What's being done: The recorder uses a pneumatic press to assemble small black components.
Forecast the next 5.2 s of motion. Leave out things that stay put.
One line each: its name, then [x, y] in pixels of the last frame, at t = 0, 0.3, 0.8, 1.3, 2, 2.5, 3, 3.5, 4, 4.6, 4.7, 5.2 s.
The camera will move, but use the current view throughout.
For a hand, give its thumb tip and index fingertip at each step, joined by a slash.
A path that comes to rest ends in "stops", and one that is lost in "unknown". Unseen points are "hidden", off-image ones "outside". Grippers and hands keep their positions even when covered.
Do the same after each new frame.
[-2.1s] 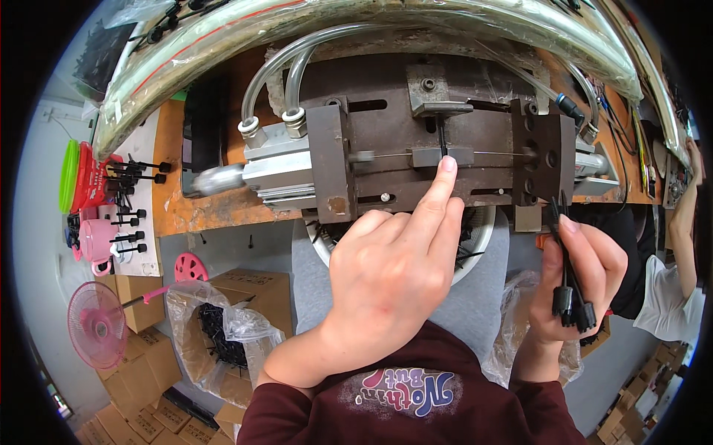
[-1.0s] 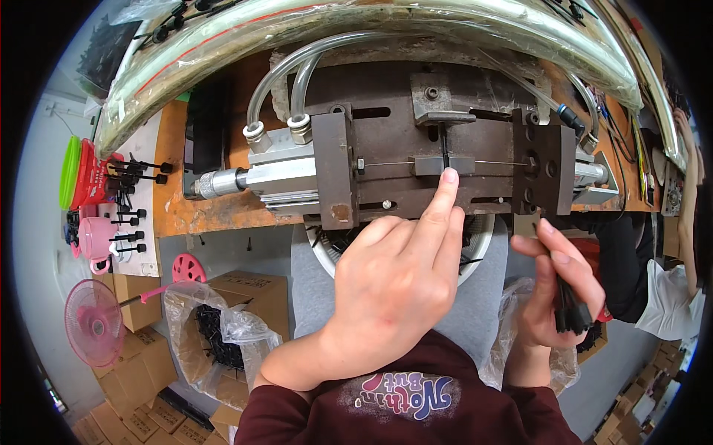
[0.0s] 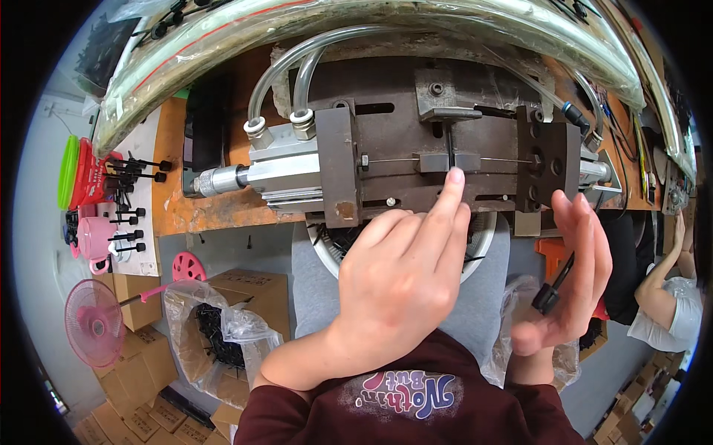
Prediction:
black plastic brush wand: [566, 267] [558, 243] [454, 178] [453, 169] hidden hidden hidden hidden hidden hidden hidden hidden
handful of black brush wands: hidden hidden hidden hidden outside outside hidden [573, 185] [602, 203] [600, 250] [597, 255] [536, 259]
black plastic brush wand: hidden hidden hidden hidden hidden hidden hidden hidden [422, 193] [451, 163] [452, 163] [451, 177]
left hand: [446, 240]/[462, 214] [441, 237]/[454, 213] [416, 319]/[425, 302] [417, 318]/[427, 299] [431, 337]/[450, 289] [430, 337]/[449, 292] [436, 304]/[444, 253] [476, 225]/[463, 110] [438, 266]/[427, 238] [449, 234]/[452, 214] [448, 235]/[452, 214] [487, 294]/[493, 263]
right hand: [502, 298]/[577, 212] [505, 281]/[549, 255] [461, 246]/[467, 228] [457, 245]/[462, 214] outside outside unknown

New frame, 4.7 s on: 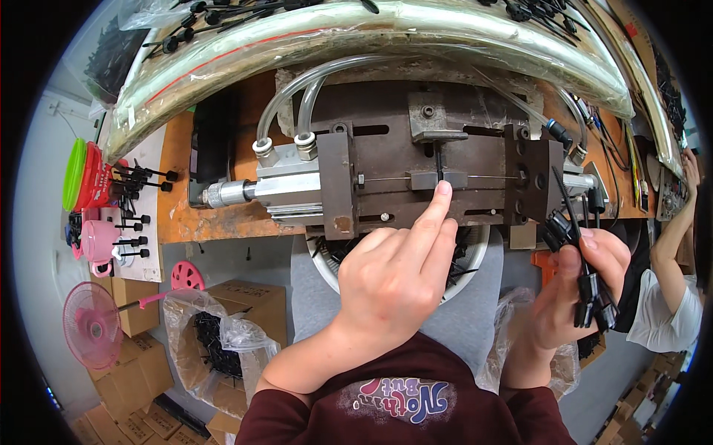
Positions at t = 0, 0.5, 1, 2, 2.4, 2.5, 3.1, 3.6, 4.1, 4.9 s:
handful of black brush wands: [579, 261] [519, 267] [549, 260] [537, 257] [540, 260] [540, 262] [542, 266] [535, 284] [549, 267] [562, 272]
black plastic brush wand: hidden hidden hidden [496, 240] [442, 187] [442, 184] [441, 191] hidden hidden hidden
black plastic brush wand: hidden hidden hidden hidden hidden hidden hidden [497, 297] [470, 257] [444, 180]
left hand: [438, 247]/[441, 227] [474, 301]/[477, 271] [431, 260]/[441, 235] [460, 319]/[481, 290] [439, 256]/[443, 232] [439, 251]/[443, 229] [461, 285]/[474, 249] [463, 333]/[479, 305] [447, 325]/[453, 295] [439, 247]/[443, 225]
right hand: [550, 250]/[578, 245] [498, 273]/[507, 251] [523, 257]/[541, 246] [537, 240]/[520, 242] [566, 247]/[540, 254] [565, 251]/[541, 255] [569, 245]/[545, 256] [560, 239]/[535, 260] [594, 256]/[560, 248] [587, 266]/[562, 257]

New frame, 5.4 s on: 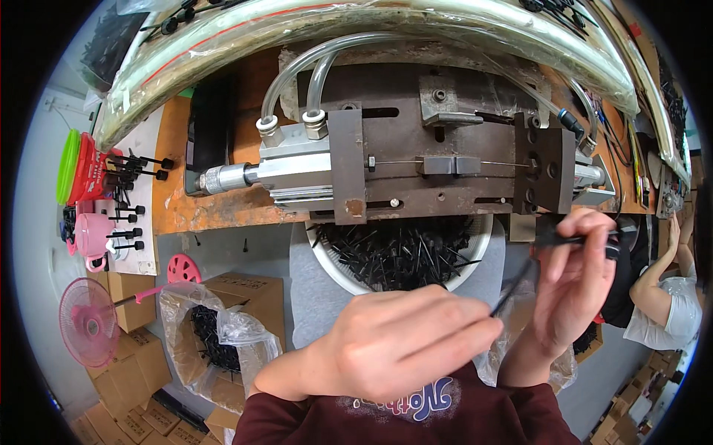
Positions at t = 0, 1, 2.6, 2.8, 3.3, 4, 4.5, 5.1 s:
handful of black brush wands: [579, 239] [553, 294] hidden hidden hidden hidden hidden hidden
black plastic brush wand: [507, 296] [453, 174] hidden hidden hidden hidden hidden hidden
black plastic brush wand: hidden hidden [543, 227] [509, 210] [454, 176] [452, 208] hidden hidden
black plastic brush wand: hidden hidden [475, 285] [472, 290] [353, 281] [398, 304] [454, 279] hidden
left hand: [468, 334]/[490, 315] [450, 236]/[453, 216] [439, 241]/[446, 215] [438, 246]/[446, 215] [416, 319]/[401, 267] [396, 306]/[438, 312] [438, 315]/[444, 316] unknown
right hand: [597, 232]/[578, 223] [516, 256]/[546, 261] [516, 263]/[543, 234] [496, 248]/[512, 222] [465, 237]/[467, 218] [456, 259]/[461, 243] [476, 231]/[461, 241] [638, 187]/[618, 166]

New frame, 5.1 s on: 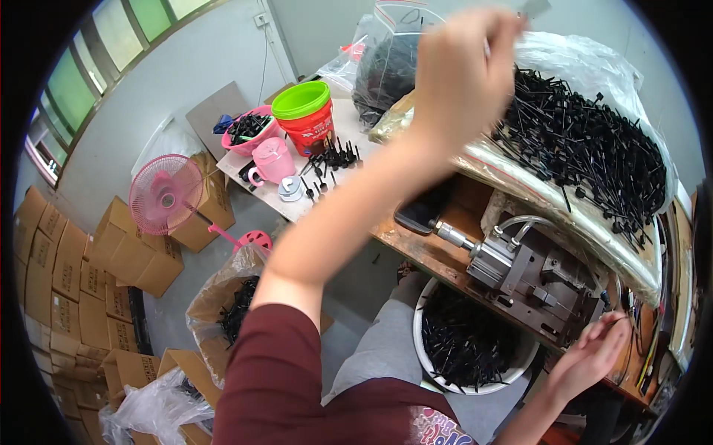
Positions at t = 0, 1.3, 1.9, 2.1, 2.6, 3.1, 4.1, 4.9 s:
black plastic brush wand: hidden [387, 210] [511, 366] [512, 367] [511, 366] [511, 368] [511, 369] [505, 372]
left hand: [499, 28]/[491, 31] [391, 220]/[390, 210] [471, 398]/[488, 382] [472, 396]/[487, 381] [473, 394]/[488, 381] [471, 395]/[486, 382] [473, 400]/[487, 383] [471, 403]/[483, 385]
right hand: [623, 327]/[616, 316] [536, 356]/[543, 350] [541, 343]/[529, 345] [542, 343]/[527, 348] [540, 345]/[527, 348] [534, 351]/[527, 348] [530, 354]/[524, 351] [510, 370]/[514, 365]

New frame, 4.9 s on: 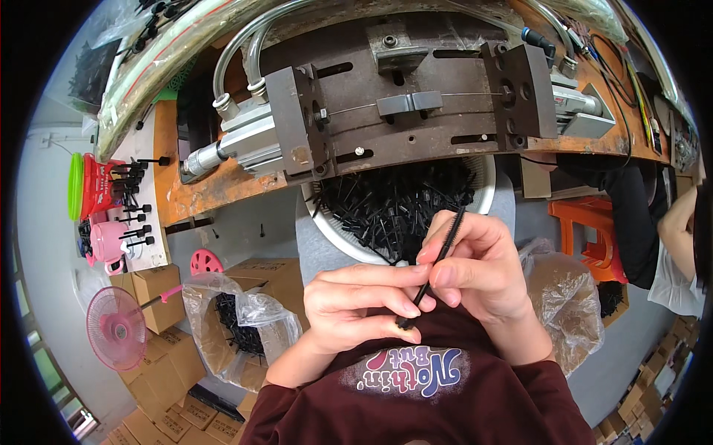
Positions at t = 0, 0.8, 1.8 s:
black plastic brush wand: [432, 270] [413, 132] [416, 107]
left hand: [412, 341]/[410, 308] [429, 214]/[422, 183] [432, 187]/[431, 162]
right hand: [434, 270]/[436, 259] [466, 236]/[461, 206] outside

